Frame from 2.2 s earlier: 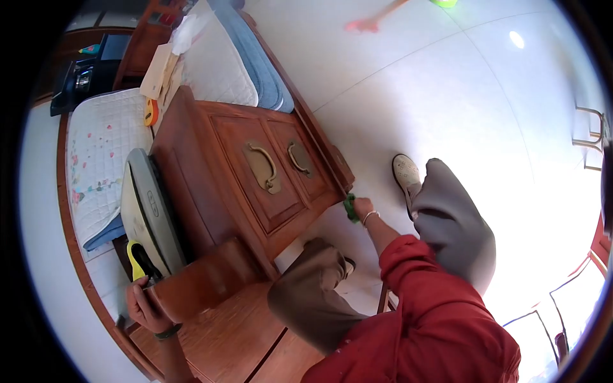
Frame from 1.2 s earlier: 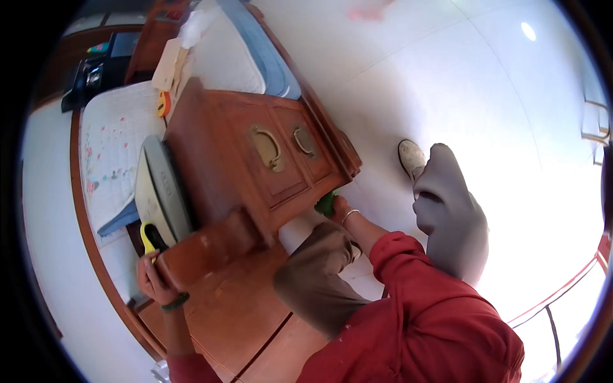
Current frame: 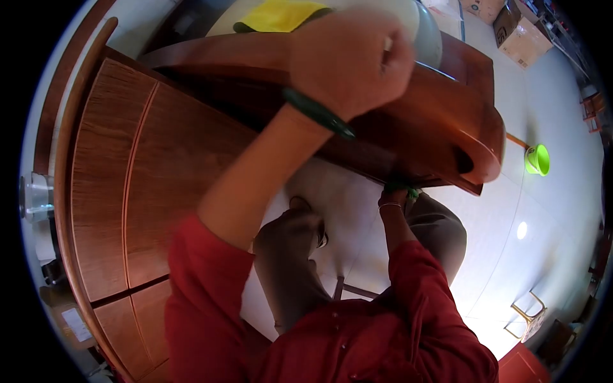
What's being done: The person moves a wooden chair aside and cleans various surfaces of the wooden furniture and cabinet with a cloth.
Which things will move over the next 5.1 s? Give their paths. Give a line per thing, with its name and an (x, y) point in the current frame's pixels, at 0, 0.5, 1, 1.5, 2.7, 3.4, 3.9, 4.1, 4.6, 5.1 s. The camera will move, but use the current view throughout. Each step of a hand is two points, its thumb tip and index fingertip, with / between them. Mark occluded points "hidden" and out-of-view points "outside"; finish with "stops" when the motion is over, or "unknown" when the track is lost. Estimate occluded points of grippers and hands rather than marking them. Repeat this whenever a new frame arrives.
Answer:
green cleaning cloth: (402, 191) (370, 175) (294, 151) (317, 159) (293, 168) (364, 178) (377, 196) (353, 176) (320, 189) (351, 193)
left hand: (398, 62)/(407, 5) (349, 182)/(351, 181) (330, 176)/(331, 176) (357, 189)/(353, 190) (350, 189)/(350, 186) (364, 204)/(367, 204) (374, 213)/(374, 217) (369, 216)/(370, 216) (362, 194)/(361, 191) (330, 170)/(330, 168)
right hand: (404, 180)/(401, 173) (368, 167)/(363, 163) (301, 142)/(295, 143) (327, 149)/(319, 149) (297, 159)/(291, 161) (376, 172)/(371, 170) (376, 175)/(370, 175) (354, 169)/(349, 169) (332, 178)/(323, 181) (370, 179)/(359, 172)

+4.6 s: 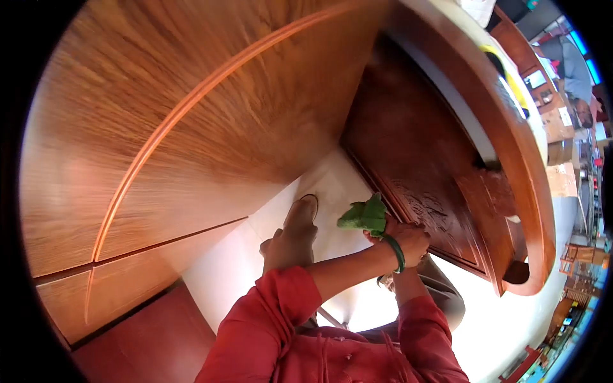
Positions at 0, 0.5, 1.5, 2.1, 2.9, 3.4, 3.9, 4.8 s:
green cleaning cloth: (365, 215) (420, 251) (447, 246) (403, 151) (444, 256) (372, 151) (387, 191) (363, 118)
left hand: (418, 251)/(417, 246) (429, 228)/(419, 220) (418, 225)/(418, 218) (390, 252)/(390, 234) (394, 258)/(391, 243) (394, 255)/(391, 245) (391, 259)/(391, 241) (387, 257)/(391, 237)
right hand: (383, 213)/(372, 209) (437, 245)/(428, 233) (469, 269)/(469, 254) (417, 159)/(416, 143) (460, 266)/(459, 254) (396, 145)/(388, 136) (407, 202)/(409, 193) (376, 119)/(372, 106)

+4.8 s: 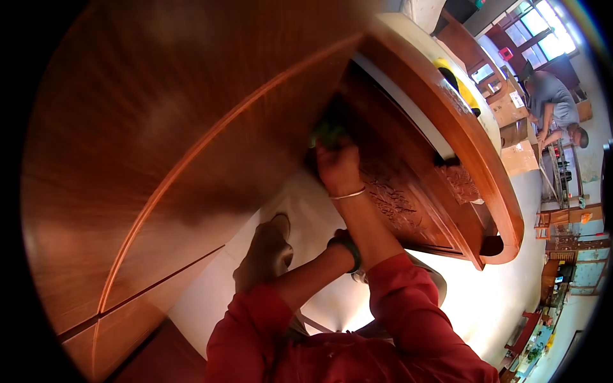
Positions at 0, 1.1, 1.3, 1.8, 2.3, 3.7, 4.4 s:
green cleaning cloth: (328, 134) (393, 242) (412, 244) (444, 264) (435, 257) (506, 221) (501, 215)
left hand: (368, 258)/(368, 240) (367, 254)/(361, 242) (365, 248)/(358, 234) (378, 257)/(375, 233) (421, 270)/(435, 243) (505, 221)/(513, 211) (497, 211)/(507, 212)
right hand: (340, 133)/(335, 123) (411, 240)/(407, 233) (432, 250)/(430, 241) (458, 276)/(455, 264) (462, 271)/(474, 250) (437, 262)/(435, 255) (442, 262)/(438, 256)

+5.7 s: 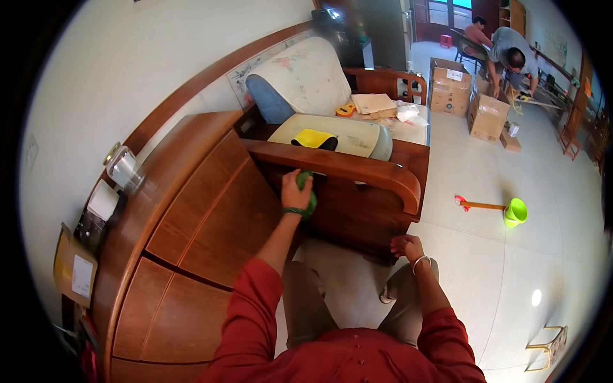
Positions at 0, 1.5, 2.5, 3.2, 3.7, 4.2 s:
left hand: (308, 178)/(300, 170) (328, 177)/(321, 175) (331, 184)/(318, 179) (328, 181)/(321, 177) (329, 178)/(322, 174) (327, 180)/(321, 181)
right hand: (400, 239)/(393, 240) (390, 142)/(390, 146) (391, 136)/(389, 134) (392, 135)/(387, 144) (394, 133)/(389, 148) (438, 136)/(422, 137)

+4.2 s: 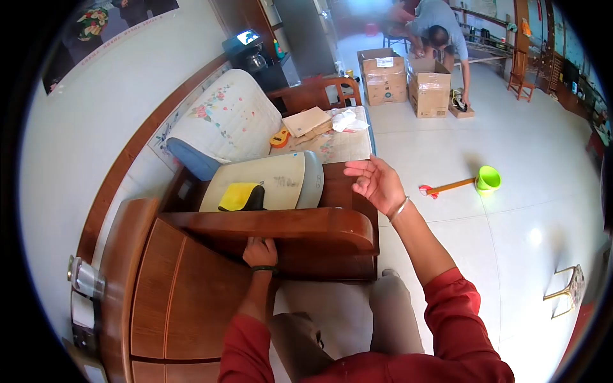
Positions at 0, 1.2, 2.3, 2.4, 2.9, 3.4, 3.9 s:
green cleaning cloth: hidden (357, 166) (324, 178) (297, 203) (309, 164) (303, 180) (241, 220)
beige and grey flatbed scanner: (265, 184) (270, 184) (252, 166) (252, 166) (252, 175) (255, 177) (257, 179)
left hand: (268, 237)/(263, 239) (328, 193)/(310, 155) (277, 138)/(272, 99) (281, 134)/(277, 102) (281, 136)/(259, 103) (276, 133)/(261, 107) (271, 135)/(258, 113)
right hand: (373, 156)/(353, 165) (339, 182)/(335, 164) (332, 203)/(312, 189) (319, 227)/(296, 219) (286, 183)/(275, 169) (310, 207)/(292, 190) (262, 229)/(243, 224)

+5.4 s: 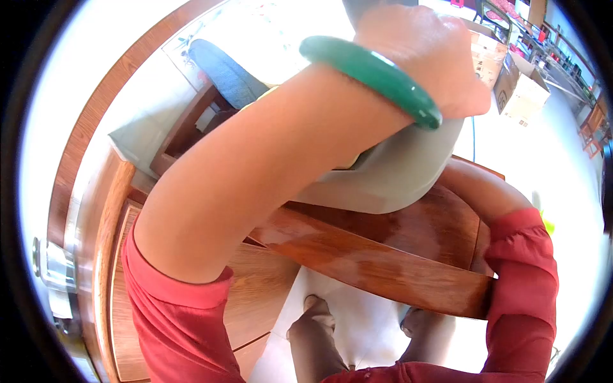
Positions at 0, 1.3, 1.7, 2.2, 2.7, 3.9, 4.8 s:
green cleaning cloth: hidden (479, 163) (479, 161) (484, 160) (497, 230) outside (300, 380)
beige and grey flatbed scanner: (383, 163) (357, 161) (344, 153) stops
left hand: (488, 78)/(456, 62) (451, 200)/(461, 170) (469, 184)/(469, 155) outside/(440, 372) (348, 376)/(351, 366) outside outside/(305, 378)
right hand: (391, 149)/(377, 128) (493, 188)/(498, 164) (495, 187)/(499, 163) (498, 180)/(502, 163) (497, 264)/(502, 255) outside (311, 373)/(292, 371)

